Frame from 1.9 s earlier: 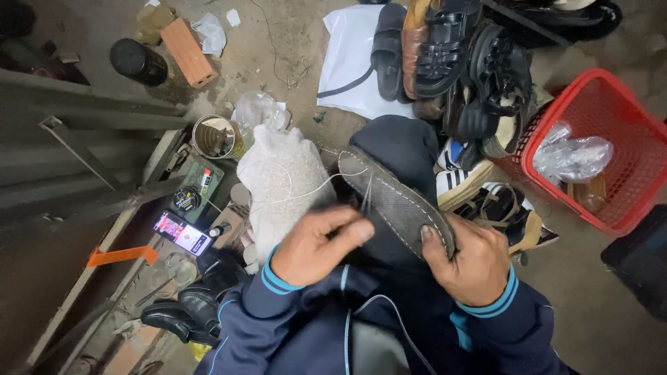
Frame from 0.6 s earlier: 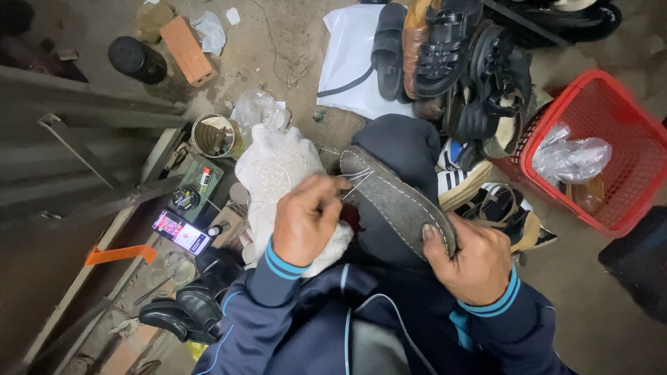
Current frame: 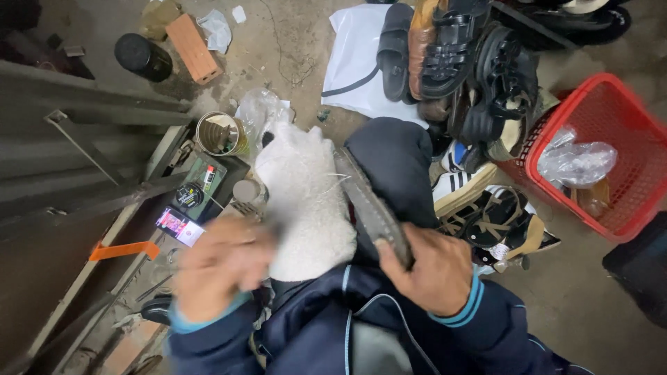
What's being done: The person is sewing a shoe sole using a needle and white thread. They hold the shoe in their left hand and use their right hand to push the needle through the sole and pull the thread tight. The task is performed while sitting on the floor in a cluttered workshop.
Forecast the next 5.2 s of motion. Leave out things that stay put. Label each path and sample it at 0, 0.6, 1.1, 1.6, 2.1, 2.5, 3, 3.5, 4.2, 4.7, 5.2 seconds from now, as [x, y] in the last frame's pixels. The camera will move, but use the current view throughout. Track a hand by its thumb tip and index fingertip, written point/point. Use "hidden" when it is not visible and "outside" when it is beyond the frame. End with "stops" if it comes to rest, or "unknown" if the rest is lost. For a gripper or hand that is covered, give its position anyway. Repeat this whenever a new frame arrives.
dark stitched shoe sole: [373, 207] [342, 224] [356, 213] [362, 216] [406, 201] [407, 202] [407, 205] [368, 213] [343, 223] stops
wooden-handled stitching awl: [266, 231] [305, 224] [327, 220] [334, 220] [361, 194] [378, 186] [368, 187] [342, 188] [308, 188] [325, 185] [316, 189]
white thread: [323, 190] [320, 189] [332, 188] [334, 189] [340, 189] [352, 183] [353, 184] [373, 183] [357, 178] [353, 179] [354, 185]
left hand: [251, 251]/[271, 250] [210, 232]/[210, 214] [324, 219]/[335, 199] [339, 205]/[339, 205] [354, 218]/[361, 191] [357, 211]/[374, 191] [345, 214]/[365, 192] [317, 203]/[341, 187] [314, 190]/[306, 187] [325, 186]/[324, 194] [325, 194]/[322, 193]
right hand: [381, 243]/[402, 246] [522, 256]/[501, 282] [369, 294]/[401, 252] [358, 267]/[382, 219] [442, 224]/[436, 205] [441, 225]/[430, 205] [433, 234]/[426, 193] [376, 256]/[381, 205] [366, 199]/[373, 167] [363, 191]/[354, 181] [374, 196]/[364, 162]

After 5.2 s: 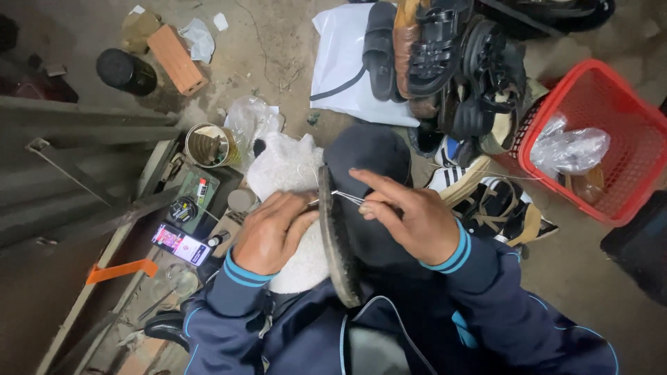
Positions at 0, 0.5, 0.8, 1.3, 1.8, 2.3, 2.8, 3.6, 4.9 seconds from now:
dark stitched shoe sole: [337, 235] [337, 235] [337, 235] [361, 218] [389, 219] [390, 219] [374, 214] [363, 228] [399, 212]
wooden-handled stitching awl: [311, 203] [265, 231] [268, 235] [300, 228] [330, 215] [309, 223] [84, 362] [329, 244] [341, 237]
white thread: [349, 197] [322, 199] [310, 203] [317, 203] [342, 191] [347, 196] [249, 225] [397, 190] [356, 199]
left hand: [320, 208]/[317, 206] [288, 232]/[261, 247] [290, 220]/[293, 228] [330, 238]/[304, 258] [335, 202]/[328, 203] [329, 217]/[332, 217] [56, 344]/[14, 346] [336, 220]/[340, 210] [344, 218]/[349, 204]
right hand: [369, 206]/[358, 173] [362, 218]/[349, 216] [386, 291]/[378, 284] [369, 252]/[370, 205] [425, 233]/[423, 246] [425, 238]/[430, 251] [394, 239]/[405, 233] [550, 175]/[531, 207] [436, 225]/[434, 228]

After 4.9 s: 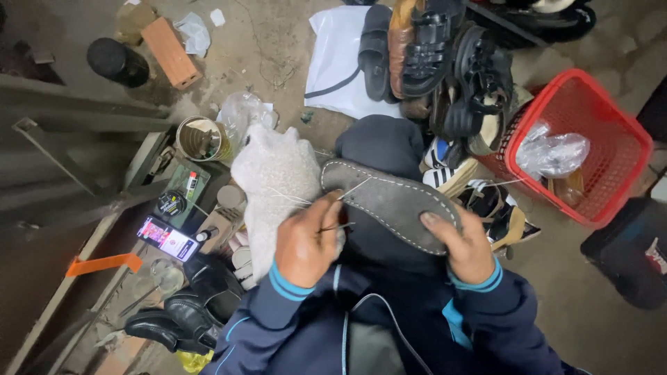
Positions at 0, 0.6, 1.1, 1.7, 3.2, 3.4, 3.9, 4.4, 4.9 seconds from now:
dark stitched shoe sole: [391, 205] [397, 202] [399, 202] [403, 202] [353, 224] [353, 224] [349, 230] [336, 233] [336, 233]
wooden-handled stitching awl: [333, 227] [369, 191] [371, 185] [369, 183] [329, 193] [331, 193] [315, 204] [259, 232] [295, 223]
white thread: [349, 190] [354, 184] [358, 182] [354, 180] [362, 200] [351, 189] [350, 194] [340, 206] [308, 201]
left hand: [337, 208]/[342, 194] [346, 225]/[361, 193] [347, 217]/[367, 187] [341, 204]/[367, 192] [325, 194]/[325, 202] [327, 196]/[328, 202] [322, 207]/[319, 204] [278, 235]/[258, 247] [312, 217]/[307, 201]
right hand: [426, 218]/[424, 221] [437, 210]/[424, 204] [439, 209]/[430, 208] [426, 220]/[421, 197] [383, 217]/[368, 213] [362, 190]/[348, 183] [361, 203]/[344, 172] [368, 218]/[355, 214] [322, 305]/[324, 228]

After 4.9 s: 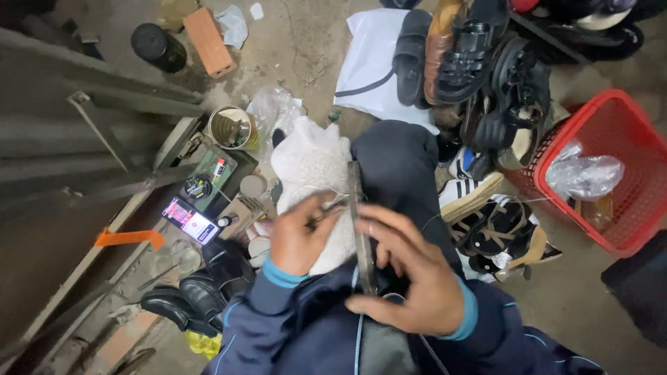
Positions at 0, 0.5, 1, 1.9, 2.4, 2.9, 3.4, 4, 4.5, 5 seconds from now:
dark stitched shoe sole: [362, 229] [395, 216] [400, 213] [397, 206] [396, 213] [393, 211] [415, 203] stops
wooden-handled stitching awl: [321, 217] [350, 207] [316, 214] [363, 218] [362, 229] [367, 232] [352, 191] [404, 188] [398, 189] [398, 190]
white thread: [339, 196] [361, 191] [382, 179] [365, 176] [369, 172] [334, 187] [394, 173] [402, 167] [398, 164] [398, 164]
left hand: [338, 213]/[334, 197] [353, 194]/[344, 208] [338, 215]/[338, 213] [358, 206]/[357, 208] [363, 217]/[372, 196] [374, 215]/[378, 200] [349, 209]/[359, 195] [385, 218]/[399, 192] [371, 218]/[393, 192] [371, 218]/[392, 194]
right hand: [348, 299]/[357, 223] [429, 233]/[424, 241] [438, 225]/[433, 233] [424, 225]/[423, 212] [541, 207]/[512, 197] [399, 261]/[412, 210] [453, 222]/[446, 206] [452, 223]/[443, 205] [447, 227]/[442, 207] [446, 226]/[439, 204]

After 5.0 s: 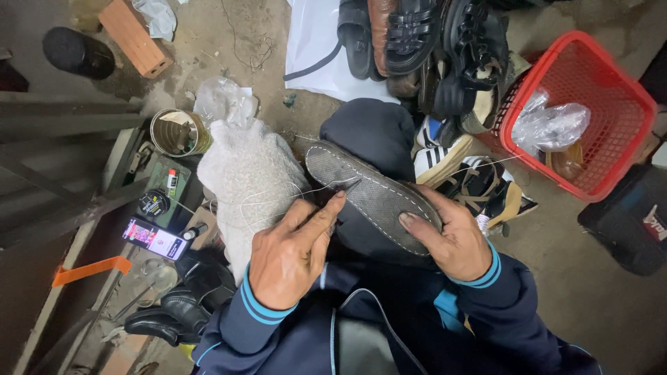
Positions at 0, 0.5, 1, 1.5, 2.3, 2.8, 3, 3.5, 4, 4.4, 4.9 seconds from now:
dark stitched shoe sole: [374, 197] [349, 207] [325, 216] [313, 234] [313, 234] [313, 234] [313, 234] [341, 216] [354, 210] [359, 210] [353, 205]
wooden-handled stitching awl: [347, 189] [315, 204] [306, 198] [299, 203] [247, 216] [230, 244] [213, 250] [302, 263] [286, 211] [332, 219] [48, 354]
white thread: [307, 193] [307, 193] [343, 211] [324, 212] [270, 218] [294, 237] [280, 234] [297, 226] [304, 202] [319, 194] [174, 234]
left hand: [324, 223]/[341, 194] [294, 225]/[315, 210] [291, 210]/[304, 194] [296, 210]/[294, 208] [306, 224]/[269, 213] [250, 228]/[254, 229] [230, 229]/[240, 229] [321, 251]/[307, 263] [294, 203]/[296, 192] [327, 197]/[327, 204] outside
right hand: [405, 216]/[397, 191] [361, 238]/[363, 202] [319, 273]/[334, 211] [334, 213]/[334, 213] [343, 213]/[326, 178] [353, 247]/[346, 252] [349, 301]/[328, 265] [358, 238]/[353, 194] [382, 223]/[387, 232] [391, 219]/[400, 230] [381, 220]/[391, 212]

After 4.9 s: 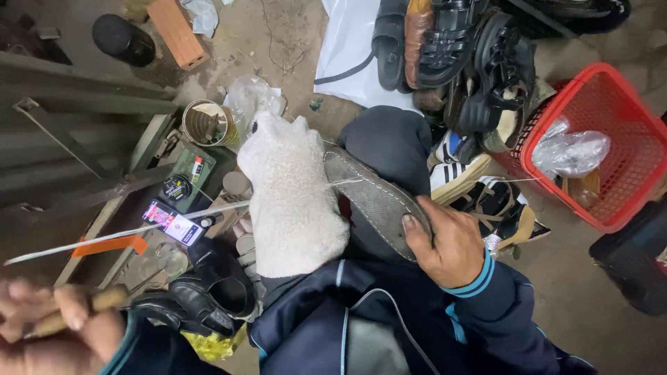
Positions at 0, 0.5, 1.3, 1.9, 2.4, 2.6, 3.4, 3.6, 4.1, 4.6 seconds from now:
dark stitched shoe sole: [379, 203] [375, 202] [371, 213] [389, 198] [389, 197] [390, 198] [365, 209] [348, 222] stops
wooden-handled stitching awl: [83, 309] [338, 220] [348, 244] [354, 202] [371, 185] [372, 185] [349, 194] [337, 193] [333, 196] [331, 200]
white thread: [208, 211] [347, 191] [343, 204] [358, 186] [329, 191] [329, 191] [381, 203] [378, 203] [362, 207] [360, 210]
left hand: outside/[5, 321] [335, 217]/[336, 210] [350, 220]/[354, 207] [357, 211]/[358, 183] [357, 214]/[369, 197] [358, 213]/[371, 194] [324, 207]/[347, 190] [308, 205]/[330, 192] [308, 205]/[335, 195] [331, 203]/[333, 202]
right hand: [408, 219]/[416, 214] [392, 231]/[405, 232] [397, 289]/[401, 210] [411, 217]/[417, 201] [419, 213]/[418, 200] [418, 214]/[419, 200] [367, 244]/[381, 207] [416, 216]/[406, 221] [379, 224]/[369, 223] [393, 237]/[379, 244]

